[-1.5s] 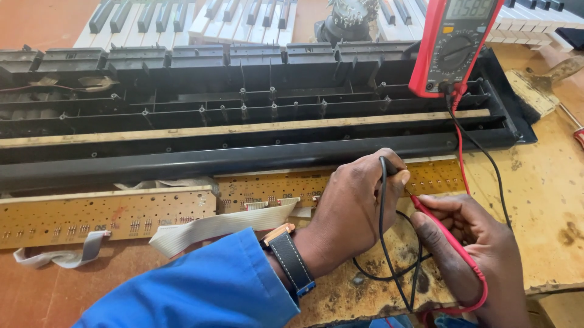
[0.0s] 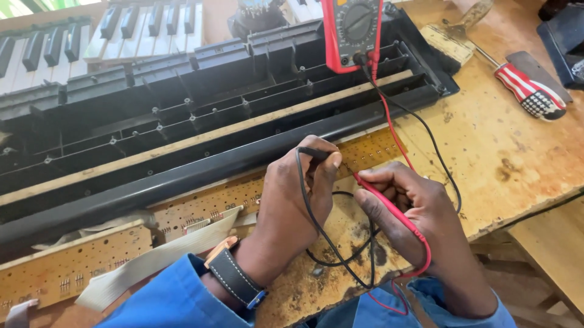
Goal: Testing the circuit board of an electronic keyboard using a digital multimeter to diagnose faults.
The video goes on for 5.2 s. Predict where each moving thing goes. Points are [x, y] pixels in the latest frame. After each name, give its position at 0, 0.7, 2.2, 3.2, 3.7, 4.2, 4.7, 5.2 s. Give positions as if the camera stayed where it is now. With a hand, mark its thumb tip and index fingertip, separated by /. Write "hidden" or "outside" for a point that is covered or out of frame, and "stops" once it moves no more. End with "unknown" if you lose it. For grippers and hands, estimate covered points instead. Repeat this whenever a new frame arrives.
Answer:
left hand: [337, 152]/[338, 167] [334, 153]/[333, 164] [324, 150]/[323, 169] stops

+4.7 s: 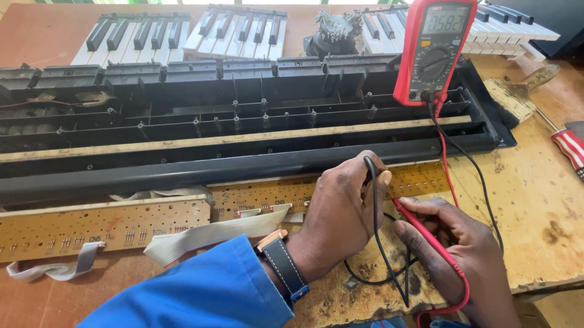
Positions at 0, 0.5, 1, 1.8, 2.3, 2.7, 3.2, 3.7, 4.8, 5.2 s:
black multimeter probe: [374, 169] [374, 169] [375, 169] [374, 170] [372, 168] [367, 165] [369, 166] [372, 168] [366, 162] [359, 168]
red multimeter probe: [426, 234] [426, 234] [427, 233] [426, 234] [427, 233] [426, 233] [426, 234] [425, 234] [435, 235] [429, 214]
left hand: [385, 170]/[378, 190] [385, 170]/[380, 188] [385, 169]/[378, 188] [386, 170]/[379, 189] [384, 168]/[379, 187] [379, 167]/[375, 184] [381, 169]/[377, 185] [383, 169]/[377, 189] [383, 164]/[379, 179] [376, 170]/[371, 179]
right hand: [397, 230]/[400, 207] [397, 230]/[398, 207] [396, 231]/[399, 206] [397, 231]/[398, 206] [399, 228]/[399, 205] [398, 227]/[398, 206] [398, 228]/[398, 207] [397, 229]/[398, 208] [407, 228]/[405, 203] [407, 209]/[402, 185]

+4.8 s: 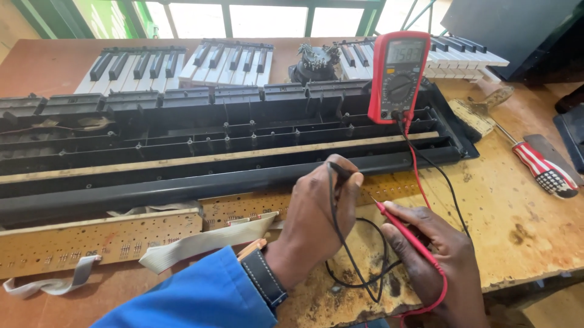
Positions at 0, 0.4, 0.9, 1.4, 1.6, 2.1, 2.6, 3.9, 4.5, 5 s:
red multimeter probe: [409, 235] [402, 216] [415, 231] [412, 235] [411, 235] [411, 236] [409, 239] stops
left hand: [357, 172]/[355, 186] [352, 177]/[349, 187] [351, 181]/[351, 189] [354, 184]/[351, 195] [356, 184]/[351, 196] stops
right hand: [384, 230]/[382, 208] [383, 212]/[378, 192] [392, 223]/[391, 209] [387, 225]/[386, 216] [386, 225]/[386, 216] [385, 226]/[384, 217] stops

